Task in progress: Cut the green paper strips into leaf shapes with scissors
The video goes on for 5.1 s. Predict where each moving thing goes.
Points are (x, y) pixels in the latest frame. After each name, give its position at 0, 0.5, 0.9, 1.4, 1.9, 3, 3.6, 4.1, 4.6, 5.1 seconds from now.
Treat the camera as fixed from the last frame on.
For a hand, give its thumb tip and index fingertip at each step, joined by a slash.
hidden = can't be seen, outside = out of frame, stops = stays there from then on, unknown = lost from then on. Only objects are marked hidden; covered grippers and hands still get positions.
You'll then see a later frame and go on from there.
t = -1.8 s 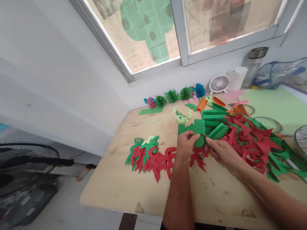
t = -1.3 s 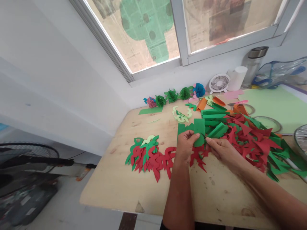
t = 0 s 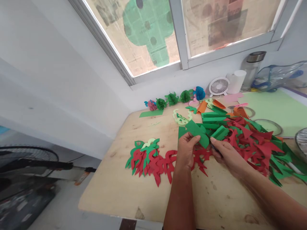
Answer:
green paper piece: (198, 134) (202, 136) (205, 136) (206, 137) (207, 137) (209, 137) (209, 137) (209, 136) (208, 137) (207, 140)
small black scissors: (213, 144) (217, 150) (217, 150) hidden hidden hidden hidden hidden hidden (217, 150)
left hand: (202, 136)/(200, 136) (206, 139)/(201, 145) (212, 140)/(207, 145) (209, 138)/(207, 140) (210, 138)/(208, 141) (210, 138)/(208, 141) (211, 138)/(208, 141) (210, 138)/(207, 140) (208, 138)/(206, 139) (206, 137)/(203, 139)
right hand: (211, 138)/(218, 154) (212, 139)/(218, 154) (212, 138)/(220, 152) (212, 138)/(213, 151) (212, 139)/(212, 151) (212, 139)/(219, 155) (211, 140)/(216, 152) (210, 140)/(217, 154) (210, 142)/(216, 154) (211, 138)/(219, 154)

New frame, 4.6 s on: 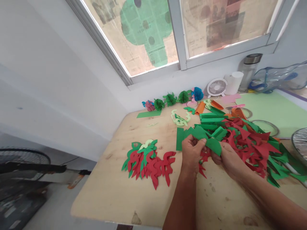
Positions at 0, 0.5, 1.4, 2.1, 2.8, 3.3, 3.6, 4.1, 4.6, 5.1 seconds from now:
green paper piece: (207, 138) (206, 141) (202, 144) (203, 146) (205, 147) stops
small black scissors: hidden (216, 151) (207, 142) (208, 145) stops

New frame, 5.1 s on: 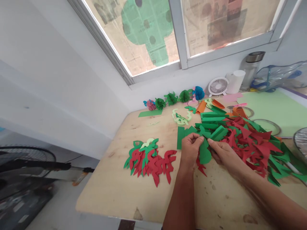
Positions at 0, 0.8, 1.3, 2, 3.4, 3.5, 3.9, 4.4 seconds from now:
green paper piece: (204, 147) (206, 150) (206, 150) (197, 140) (197, 132) stops
left hand: (205, 137)/(201, 140) (205, 138)/(203, 142) (206, 138)/(204, 142) (190, 131)/(189, 134) (198, 132)/(200, 134) stops
right hand: (207, 140)/(218, 153) (208, 139)/(219, 154) (208, 139)/(219, 153) (203, 147)/(211, 151) (211, 139)/(207, 150) stops

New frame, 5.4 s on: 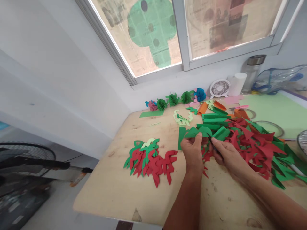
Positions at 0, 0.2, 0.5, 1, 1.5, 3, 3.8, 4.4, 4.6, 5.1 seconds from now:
green paper piece: (200, 132) (200, 132) (201, 132) (201, 133) (201, 134) (206, 132) (206, 132) (205, 133) stops
left hand: (203, 133)/(203, 134) (202, 133)/(203, 135) (201, 132)/(203, 134) (202, 133)/(204, 133) (199, 131)/(200, 134) (208, 137)/(204, 139) (210, 137)/(205, 140) (205, 135)/(202, 138) stops

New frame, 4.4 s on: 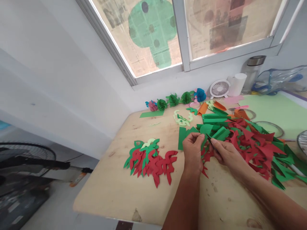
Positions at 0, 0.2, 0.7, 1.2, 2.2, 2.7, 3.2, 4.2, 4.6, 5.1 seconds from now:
green paper piece: (205, 134) (205, 133) (205, 134) (205, 134) (206, 138) (206, 139) (206, 139) (207, 139) (209, 139) (209, 139)

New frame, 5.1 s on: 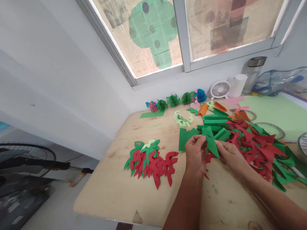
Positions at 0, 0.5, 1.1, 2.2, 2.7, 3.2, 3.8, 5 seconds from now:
green paper piece: (211, 141) (211, 140) (213, 140) (212, 145) (202, 140) (211, 140) (207, 137) (212, 134)
small black scissors: hidden hidden hidden (225, 137) (225, 137) (225, 137) (217, 143) (213, 146)
left hand: (206, 137)/(204, 140) (207, 137)/(205, 140) (209, 138)/(205, 140) (212, 139)/(207, 141) (198, 135)/(195, 138) (213, 139)/(210, 142) (206, 138)/(202, 139) (205, 138)/(203, 136)
right hand: (211, 141)/(220, 154) (212, 141)/(216, 153) (213, 141)/(217, 152) (216, 140)/(217, 144) (217, 138)/(217, 141) (215, 140)/(217, 144) (217, 136)/(215, 148) (211, 140)/(215, 156)

